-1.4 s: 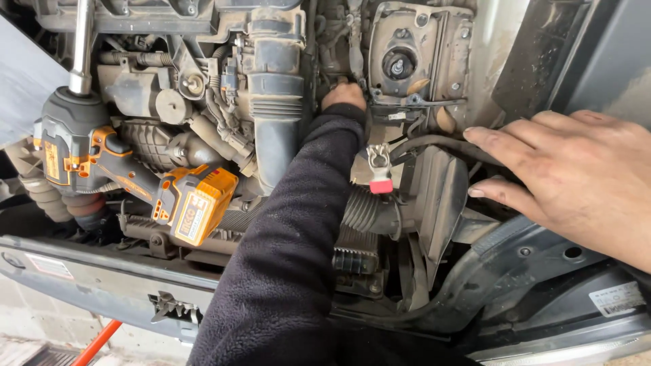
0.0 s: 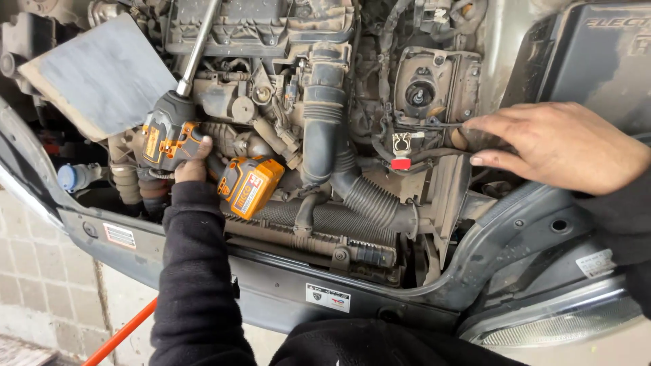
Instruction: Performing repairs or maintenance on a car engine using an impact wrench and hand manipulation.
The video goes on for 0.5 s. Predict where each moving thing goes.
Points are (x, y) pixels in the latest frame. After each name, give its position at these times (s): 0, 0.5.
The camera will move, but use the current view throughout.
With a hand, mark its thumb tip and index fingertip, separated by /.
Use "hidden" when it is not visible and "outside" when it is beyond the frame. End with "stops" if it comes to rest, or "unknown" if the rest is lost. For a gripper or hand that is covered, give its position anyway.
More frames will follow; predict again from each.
orange and black impact wrench with extension bar: (195, 150) (197, 167)
left hand: (209, 143)/(207, 143) (222, 172)/(214, 167)
right hand: (476, 167)/(470, 121) (499, 135)/(492, 94)

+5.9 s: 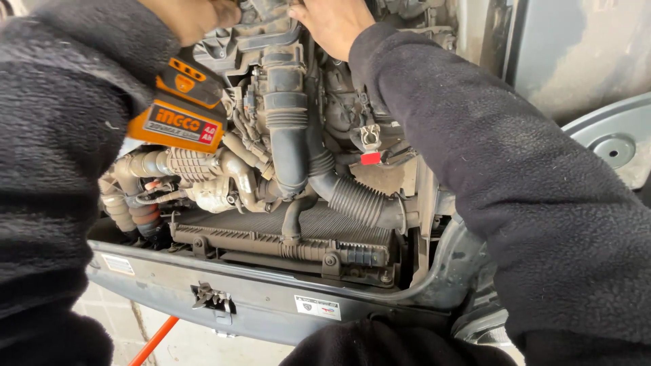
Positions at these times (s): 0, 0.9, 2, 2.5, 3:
orange and black impact wrench with extension bar: (181, 86) hidden outside (163, 284) (169, 156)

